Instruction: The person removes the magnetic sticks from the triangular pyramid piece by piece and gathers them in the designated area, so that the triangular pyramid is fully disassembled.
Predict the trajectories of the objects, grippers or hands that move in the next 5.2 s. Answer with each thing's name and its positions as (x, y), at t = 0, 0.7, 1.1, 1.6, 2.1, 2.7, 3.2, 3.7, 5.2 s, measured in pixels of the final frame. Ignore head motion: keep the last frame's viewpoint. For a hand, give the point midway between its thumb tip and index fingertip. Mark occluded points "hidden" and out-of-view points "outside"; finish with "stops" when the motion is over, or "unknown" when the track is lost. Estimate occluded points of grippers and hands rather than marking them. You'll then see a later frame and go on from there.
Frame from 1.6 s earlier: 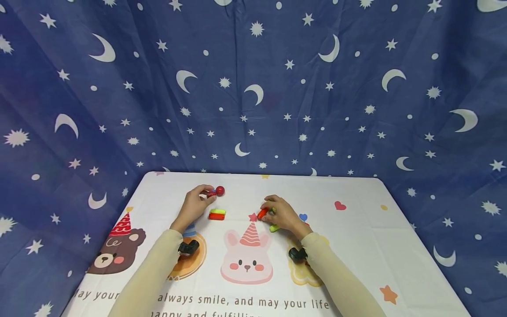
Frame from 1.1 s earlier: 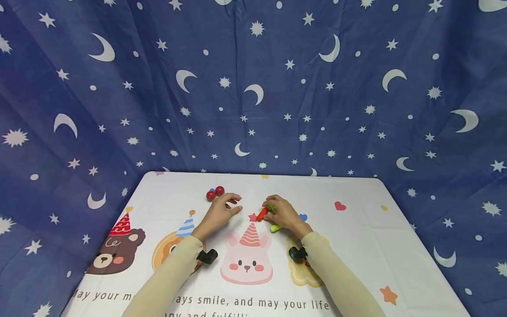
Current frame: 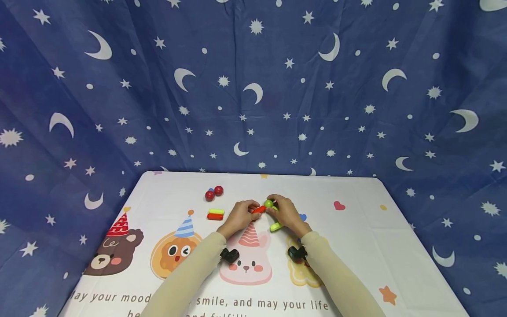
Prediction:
red magnetic stick: (259, 210) (257, 209) (255, 210) (245, 211) (230, 212) (218, 217) (213, 221) (213, 224) hidden
left hand: (260, 210) (257, 209) (256, 210) (246, 212) (232, 213) (220, 218) (214, 221) (214, 224) (241, 215)
right hand: (266, 204) (266, 206) (268, 206) (268, 206) (268, 206) (268, 206) (268, 206) (268, 206) (271, 214)

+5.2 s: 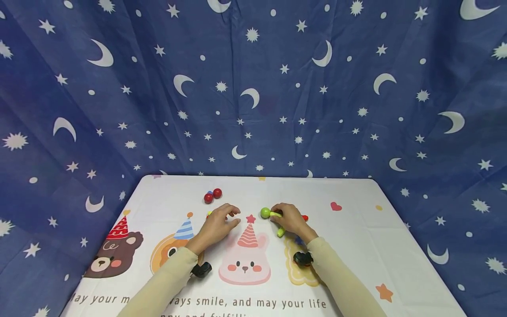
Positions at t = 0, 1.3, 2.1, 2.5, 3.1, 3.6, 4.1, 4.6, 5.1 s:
green magnetic ball: (265, 212) (263, 216) (262, 215) (254, 210) (227, 200) (205, 194) (197, 197) (199, 202) (199, 202)
left hand: (239, 216) (266, 214) (264, 215) (256, 210) (230, 200) (207, 193) (197, 196) (199, 201) (199, 195)

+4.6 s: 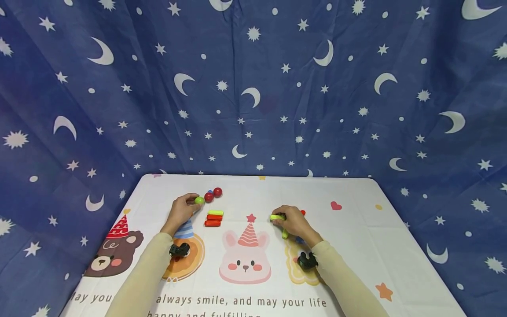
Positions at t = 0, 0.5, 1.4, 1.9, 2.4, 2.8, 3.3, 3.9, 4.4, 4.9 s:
yellow magnetic stick: (277, 217) (277, 217) (273, 217) (272, 216) (270, 216) (267, 217) (266, 217) (259, 215) (241, 216) (222, 222)
yellow magnetic stick: (284, 233) (284, 233) (279, 233) (277, 233) (276, 232) (274, 230) stops
red magnetic stick: (302, 212) (302, 213) (300, 213) (295, 214) (291, 215) stops
left hand: (199, 200) (200, 194) (255, 210) (264, 215) (263, 216) (259, 215) (267, 219) (259, 217) (241, 218) (222, 223)

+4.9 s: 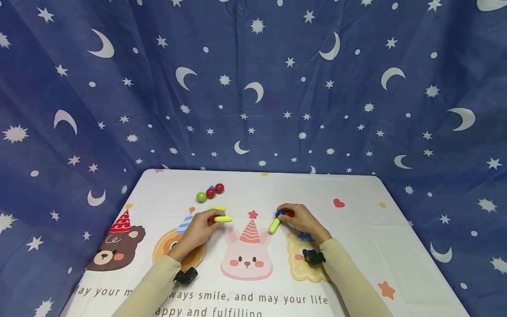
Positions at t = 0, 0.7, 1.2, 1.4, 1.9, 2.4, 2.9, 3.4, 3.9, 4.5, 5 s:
yellow magnetic stick: (223, 218) (211, 224) stops
left hand: (224, 219) (212, 225) (211, 227) (211, 225) (210, 223) (218, 217) (241, 216) (258, 218) (266, 221) stops

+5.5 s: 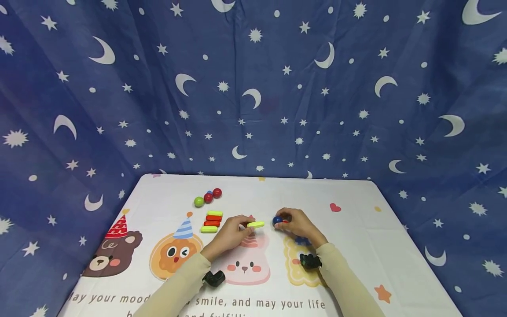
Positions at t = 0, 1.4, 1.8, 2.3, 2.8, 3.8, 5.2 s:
yellow magnetic stick: (256, 225) (217, 230) (209, 233) (208, 235) (208, 234) hidden (207, 233)
left hand: (254, 226) (216, 230) (208, 234) (205, 235) (205, 234) (229, 224) (270, 219)

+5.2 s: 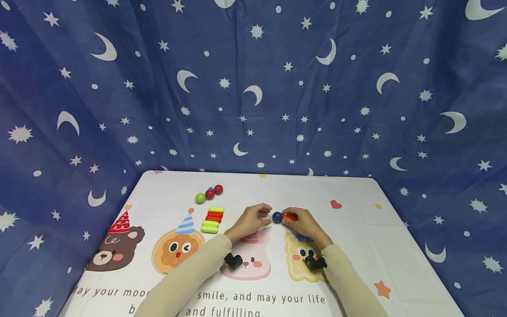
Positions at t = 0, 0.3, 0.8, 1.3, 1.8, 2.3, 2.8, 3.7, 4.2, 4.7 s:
blue magnetic ball: (277, 217) (277, 217) (277, 216) (276, 215) (276, 215) (273, 213) (262, 202) (216, 191) (200, 198) (192, 205)
left hand: (271, 215) (273, 215) (279, 216) (277, 216) (277, 216) (274, 213) (263, 203) (217, 191) (202, 197) (192, 205)

